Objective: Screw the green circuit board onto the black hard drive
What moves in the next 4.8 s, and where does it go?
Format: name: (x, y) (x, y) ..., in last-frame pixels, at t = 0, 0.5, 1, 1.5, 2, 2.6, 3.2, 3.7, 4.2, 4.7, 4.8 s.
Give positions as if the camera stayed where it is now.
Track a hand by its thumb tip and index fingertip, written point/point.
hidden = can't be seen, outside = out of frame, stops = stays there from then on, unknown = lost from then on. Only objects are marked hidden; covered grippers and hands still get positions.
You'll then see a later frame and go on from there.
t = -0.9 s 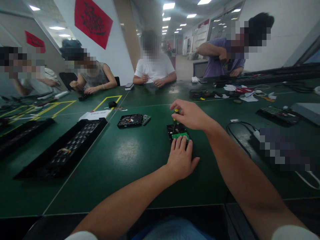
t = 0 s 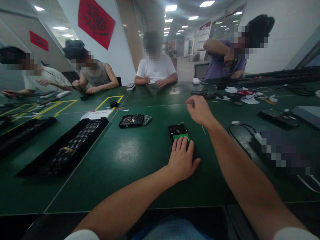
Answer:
right hand: (190, 104)/(187, 102) (184, 123)/(183, 121) (181, 121)/(181, 121) (183, 119)/(183, 119) (186, 121)/(187, 121) (185, 121)/(185, 121) (189, 120)/(188, 119) (182, 122)/(180, 122) stops

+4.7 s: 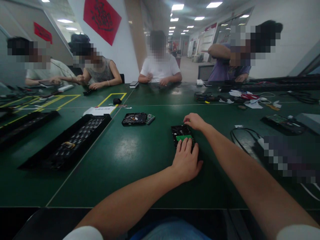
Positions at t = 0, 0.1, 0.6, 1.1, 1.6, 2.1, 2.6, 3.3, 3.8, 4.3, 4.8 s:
black hard drive with green circuit board: (182, 137) (182, 137) (183, 137) (182, 138) (183, 145) (184, 145) (181, 144) stops
yellow and black screwdriver: hidden hidden (203, 130) (207, 136) (208, 137) (209, 138) (207, 137) (201, 141) (202, 140) (201, 142) (206, 123)
left hand: (202, 160)/(198, 143) (202, 160)/(198, 143) (176, 128)/(171, 121) (174, 129)/(173, 125) (181, 156)/(180, 134) (184, 156)/(181, 129) (182, 155)/(175, 134) (183, 152)/(182, 137) stops
right hand: (185, 123)/(184, 122) (184, 122)/(184, 123) (193, 128)/(193, 128) (194, 134)/(195, 134) (195, 135)/(195, 134) (196, 135)/(196, 131) (195, 133)/(195, 132) (189, 141)/(186, 142) (189, 140)/(188, 140) (188, 140)/(188, 141) (201, 124)/(203, 114)

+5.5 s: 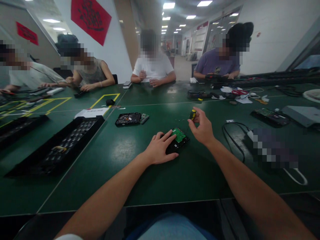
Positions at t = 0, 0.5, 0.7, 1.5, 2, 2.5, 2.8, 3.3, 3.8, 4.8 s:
yellow and black screwdriver: (191, 118) (192, 117) (190, 118) (189, 119) (188, 119) (187, 120) stops
right hand: (190, 120)/(194, 107) (188, 120)/(194, 107) (187, 121)/(192, 108) (187, 122)/(190, 108) (186, 123)/(189, 109) (184, 124)/(187, 109) (182, 124)/(187, 110) stops

